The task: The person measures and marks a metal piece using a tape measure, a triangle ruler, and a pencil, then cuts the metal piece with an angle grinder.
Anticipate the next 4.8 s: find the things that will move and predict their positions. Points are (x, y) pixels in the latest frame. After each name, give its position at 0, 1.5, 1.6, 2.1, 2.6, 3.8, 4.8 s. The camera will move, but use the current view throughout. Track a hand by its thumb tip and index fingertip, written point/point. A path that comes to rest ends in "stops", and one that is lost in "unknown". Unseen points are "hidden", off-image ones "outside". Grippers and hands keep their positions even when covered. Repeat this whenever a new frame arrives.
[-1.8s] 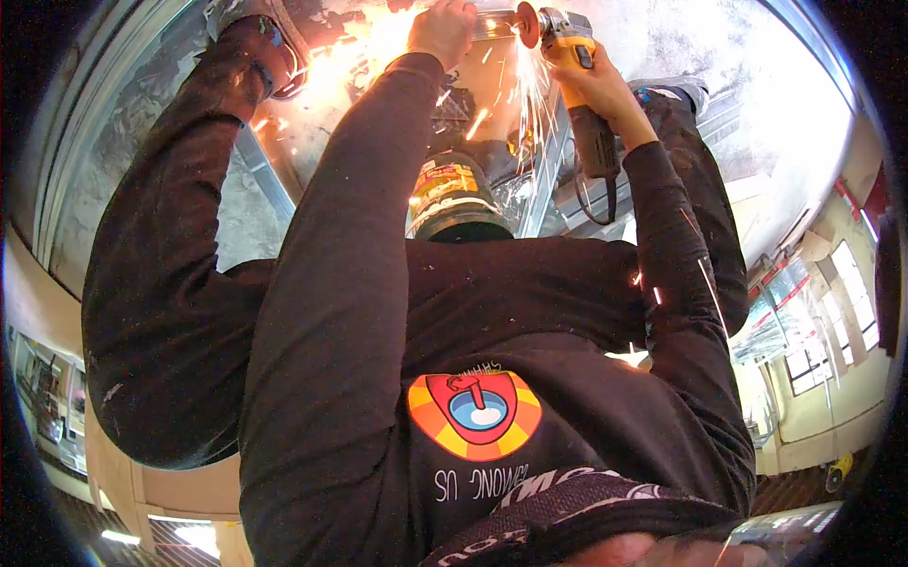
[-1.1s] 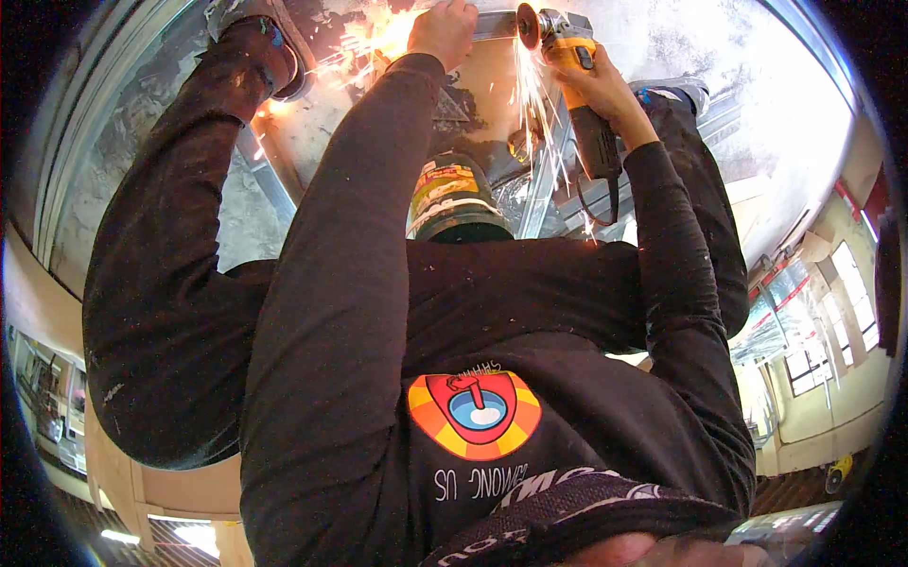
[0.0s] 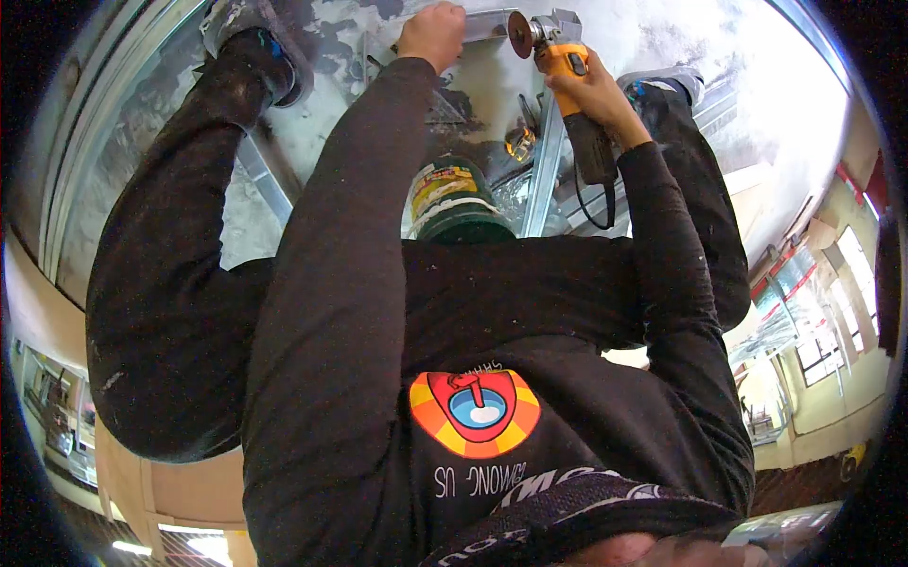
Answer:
yellow and black angle grinder: (573, 88) (581, 107) (579, 108) (574, 105) (570, 100) (576, 93) (572, 91)

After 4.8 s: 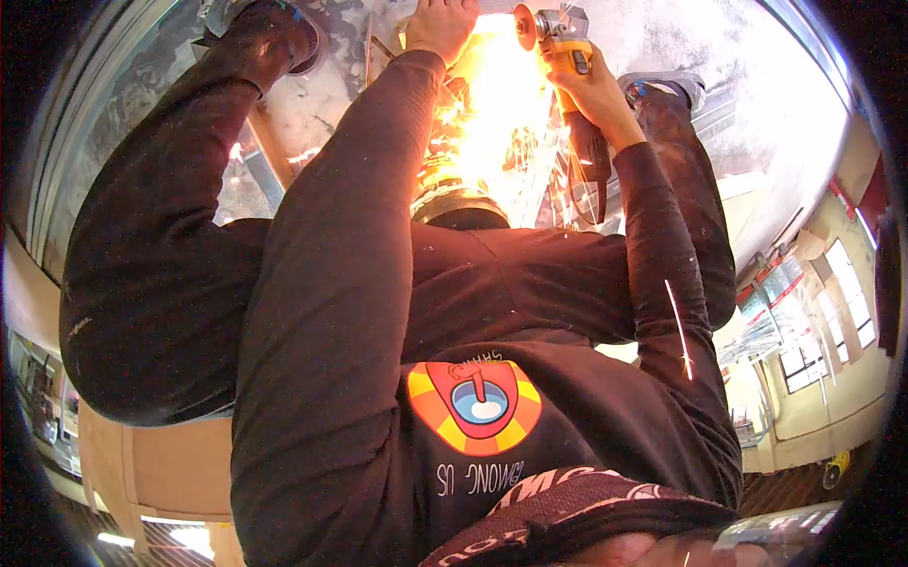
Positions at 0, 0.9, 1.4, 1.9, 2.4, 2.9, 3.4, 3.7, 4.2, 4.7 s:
yellow and black angle grinder: (576, 85) (576, 85) (575, 81) (572, 80) (571, 79) (571, 82) (572, 83) (590, 88) (588, 104) (575, 102)
short silver metal channel piece: (461, 27) (462, 26) (460, 28) (461, 29) (461, 29) (460, 30) (459, 30) (462, 9) outside (457, 9)
left hand: (462, 12)/outside (466, 13)/outside (458, 12)/outside (459, 12)/outside (462, 8)/outside (462, 7)/outside (459, 13)/outside (454, 7)/outside (443, 3)/outside (444, 4)/outside
right hand: (549, 74)/(567, 46) (550, 73)/(568, 48) (550, 67)/(571, 41) (550, 66)/(570, 43) (547, 67)/(569, 42) (547, 68)/(567, 44) (551, 73)/(572, 42) (569, 76)/(591, 48) (570, 92)/(589, 58) (550, 91)/(581, 54)

